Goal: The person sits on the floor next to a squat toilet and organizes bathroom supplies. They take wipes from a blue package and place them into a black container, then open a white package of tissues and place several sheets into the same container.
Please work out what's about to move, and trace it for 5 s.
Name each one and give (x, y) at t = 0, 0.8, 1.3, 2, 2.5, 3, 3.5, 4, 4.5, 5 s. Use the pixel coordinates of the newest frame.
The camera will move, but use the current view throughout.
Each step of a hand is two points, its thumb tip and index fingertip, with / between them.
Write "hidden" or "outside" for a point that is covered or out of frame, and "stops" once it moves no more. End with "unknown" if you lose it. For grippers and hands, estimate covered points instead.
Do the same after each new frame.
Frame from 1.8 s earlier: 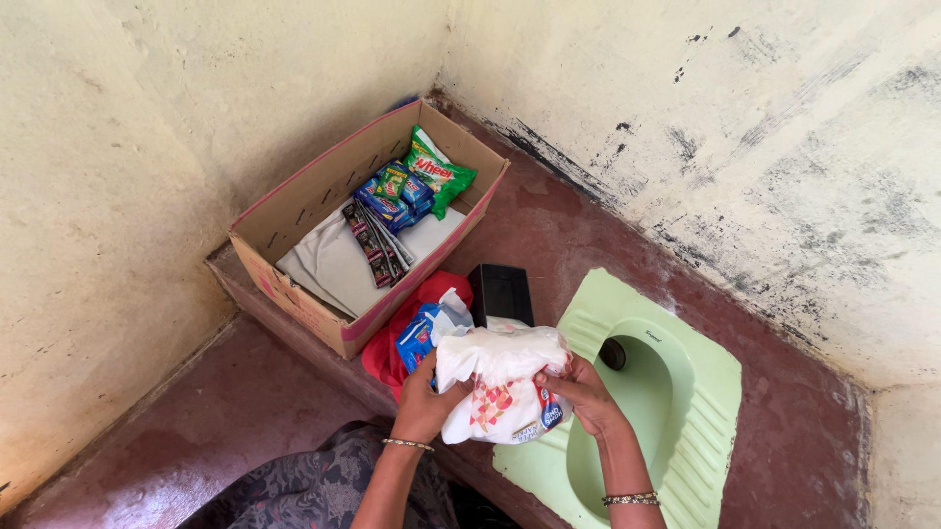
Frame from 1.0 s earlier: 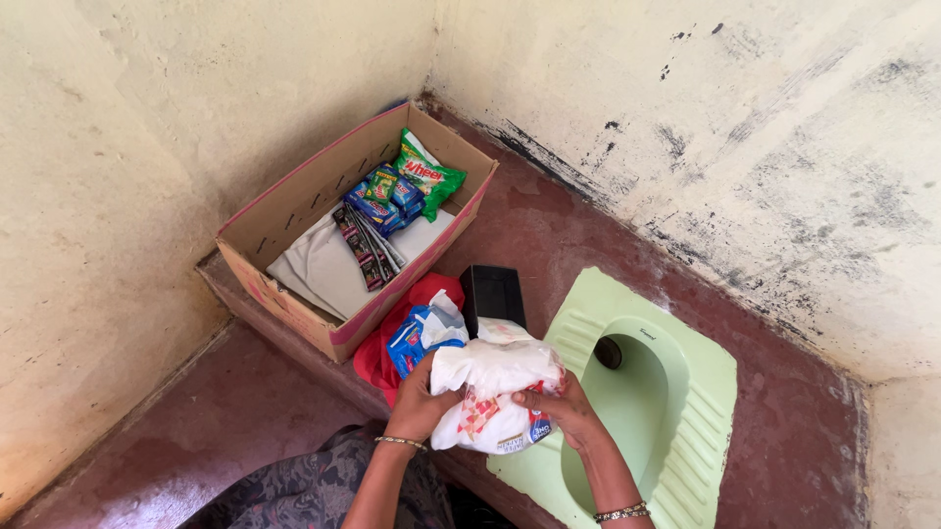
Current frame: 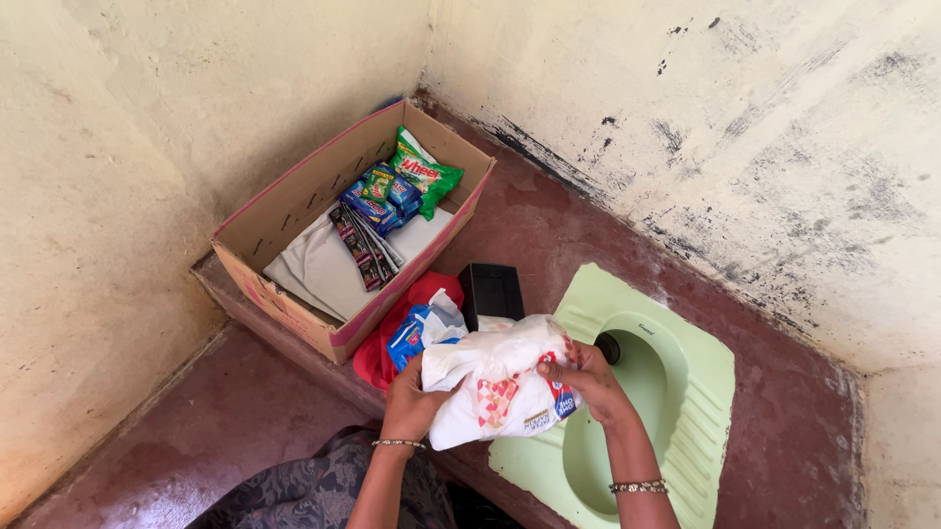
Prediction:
printed plastic tissue package: (507, 379) (513, 353) (533, 357) (526, 341) (574, 329) (474, 326) (403, 331) (329, 398) stops
stack of white tissues: (454, 389) (457, 390) (473, 418) (473, 420) (452, 371) (334, 331) (332, 334) (424, 351) (442, 340) (427, 352)
left hand: (459, 385)/(446, 352) (452, 379)/(445, 356) (462, 403)/(463, 382) (469, 396)/(469, 388) (435, 365)/(426, 349) (331, 354)/(308, 355) (333, 351)/(306, 355) (411, 351)/(397, 333) (416, 347)/(401, 332) (391, 349)/(384, 338)
right hand: (540, 370)/(538, 355) (535, 328)/(532, 323) (543, 326)/(530, 322) (540, 302)/(536, 308) (609, 305)/(596, 297) (526, 319)/(521, 304) (399, 382)/(397, 341) (497, 307)/(490, 294) (499, 315)/(501, 311) (457, 369)/(461, 371)

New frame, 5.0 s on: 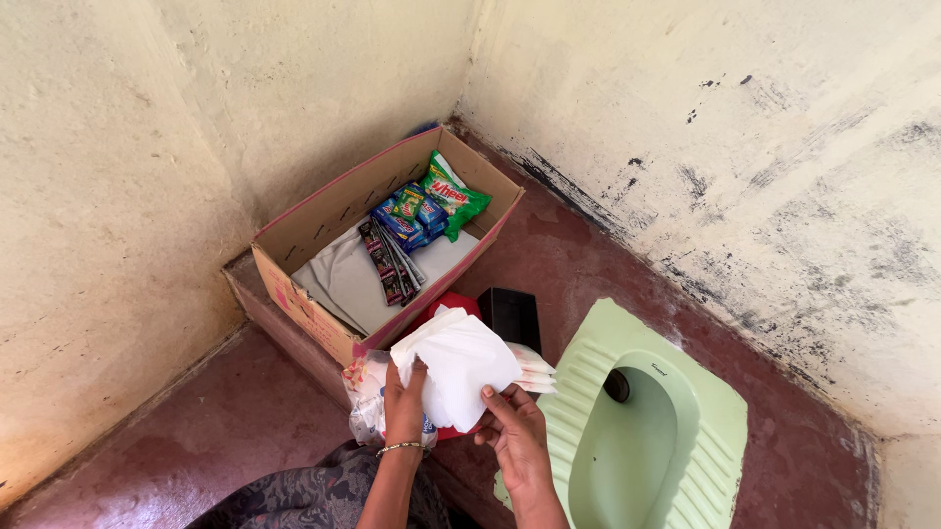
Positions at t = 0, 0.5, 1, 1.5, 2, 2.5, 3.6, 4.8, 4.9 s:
stack of white tissues: (456, 367) (461, 370) (470, 387) (472, 384) (487, 391) (494, 397) (494, 368) (502, 382) (499, 382)
left hand: (420, 361)/(412, 350) (434, 379)/(419, 349) (454, 382)/(451, 358) (431, 356)/(463, 358) (470, 362)/(464, 357) (493, 375)/(483, 359) (515, 390)/(465, 341) (494, 373)/(477, 347) (496, 376)/(477, 346)
right hand: (486, 388)/(489, 390) (524, 386)/(554, 367) (487, 397)/(483, 372) (466, 408)/(466, 366) (531, 368)/(550, 343) (520, 383)/(522, 362) (493, 383)/(525, 361) (540, 371)/(518, 364) (539, 371)/(518, 366)

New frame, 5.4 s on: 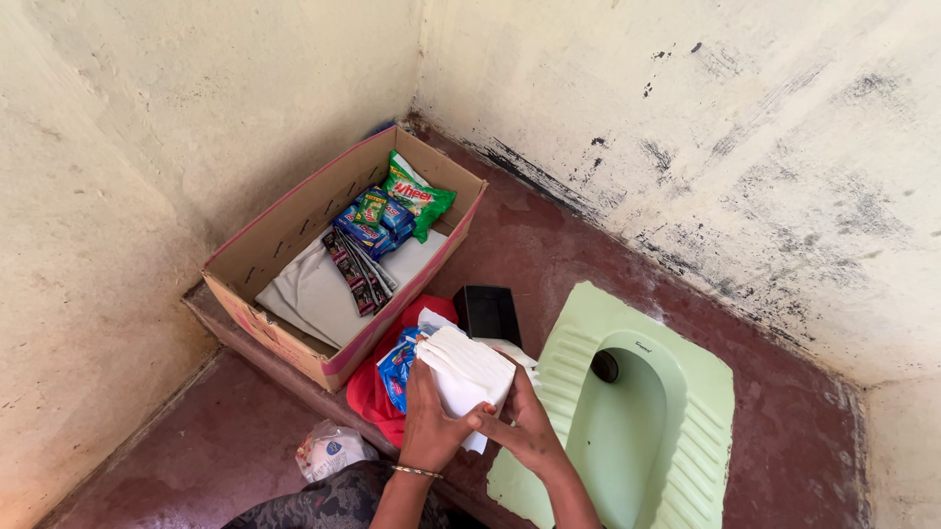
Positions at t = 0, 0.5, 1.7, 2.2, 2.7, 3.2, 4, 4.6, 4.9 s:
stack of white tissues: (468, 376) (479, 375) (468, 396) (473, 401) (467, 401) (507, 352) (487, 318) (482, 320) (477, 323)
left hand: (490, 407)/(423, 346) (495, 405)/(410, 345) (461, 376)/(445, 362) (441, 364)/(440, 380) (440, 365)/(439, 378) (423, 362)/(419, 349) (475, 378)/(466, 360) stops
right hand: (474, 418)/(492, 354) (497, 377)/(507, 356) (502, 357)/(488, 357) (511, 363)/(489, 363) (502, 363)/(488, 353) (527, 352)/(540, 336) (493, 349)/(497, 322) (487, 351)/(489, 323) (482, 345)/(485, 314)

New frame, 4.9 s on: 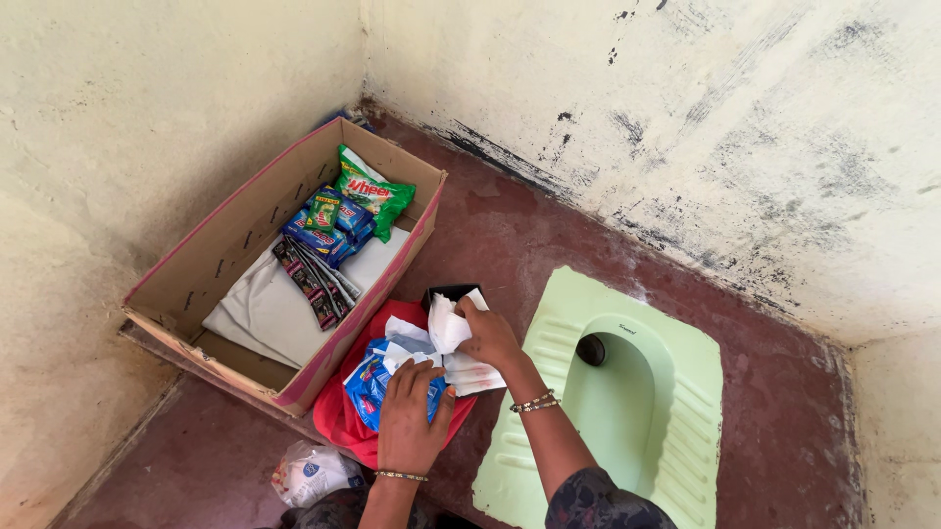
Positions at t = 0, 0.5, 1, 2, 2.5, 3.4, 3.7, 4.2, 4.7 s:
stack of white tissues: (453, 322) (450, 318) (452, 325) (471, 285) (455, 304) (446, 318) (447, 317) (438, 310) (440, 323)
left hand: (450, 390)/(438, 370) (451, 390)/(439, 370) (449, 392)/(440, 372) (468, 415)/(458, 364) (469, 413)/(456, 368) (467, 415)/(453, 367) (466, 415)/(457, 373) stops
right hand: (460, 345)/(460, 312) (460, 335)/(457, 299) (457, 351)/(456, 315) (472, 316)/(486, 280) (464, 342)/(468, 300) (459, 356)/(460, 318) (443, 353)/(466, 310) (414, 315)/(438, 298) (420, 323)/(451, 294)

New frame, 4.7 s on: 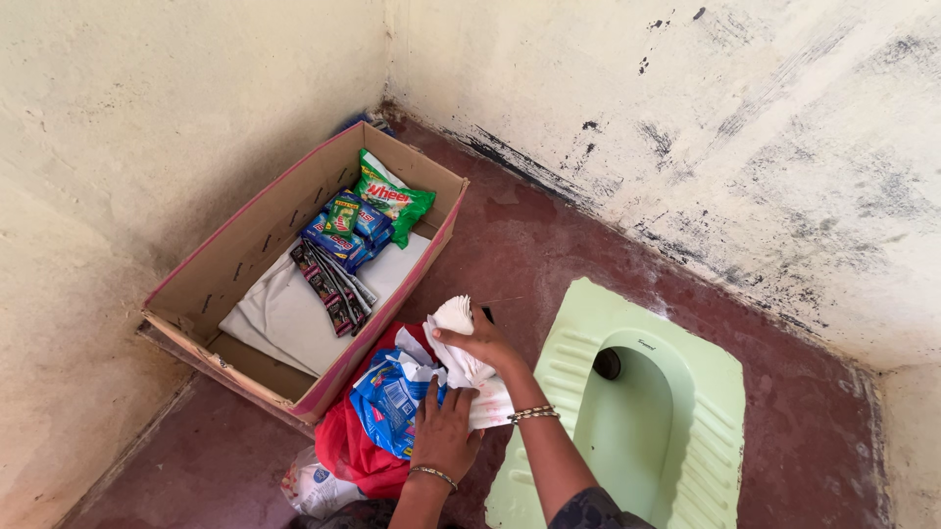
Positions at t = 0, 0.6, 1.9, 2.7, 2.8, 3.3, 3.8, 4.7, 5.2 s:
right hand: (436, 335)/(467, 305) (481, 327)/(477, 327) (465, 347)/(468, 312) (457, 350)/(471, 300) (458, 347)/(479, 300) (464, 387)/(506, 310) (474, 370)/(479, 345) (445, 366)/(482, 299) (469, 348)/(476, 316)

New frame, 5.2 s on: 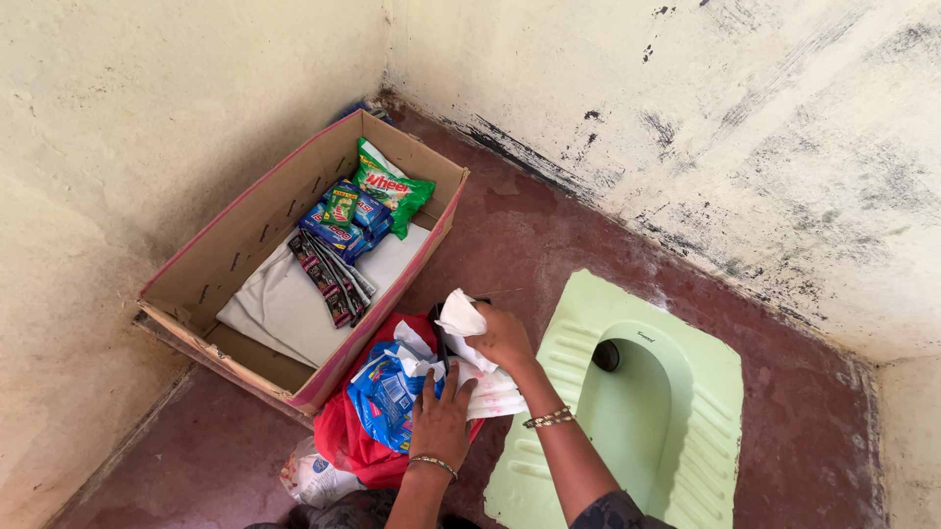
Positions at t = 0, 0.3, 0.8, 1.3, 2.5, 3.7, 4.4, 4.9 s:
right hand: (465, 340)/(473, 308) (484, 347)/(488, 316) (478, 354)/(457, 311) (458, 355)/(451, 315) (447, 361)/(458, 313) (462, 340)/(464, 300) (467, 354)/(471, 329) (466, 389)/(462, 367)

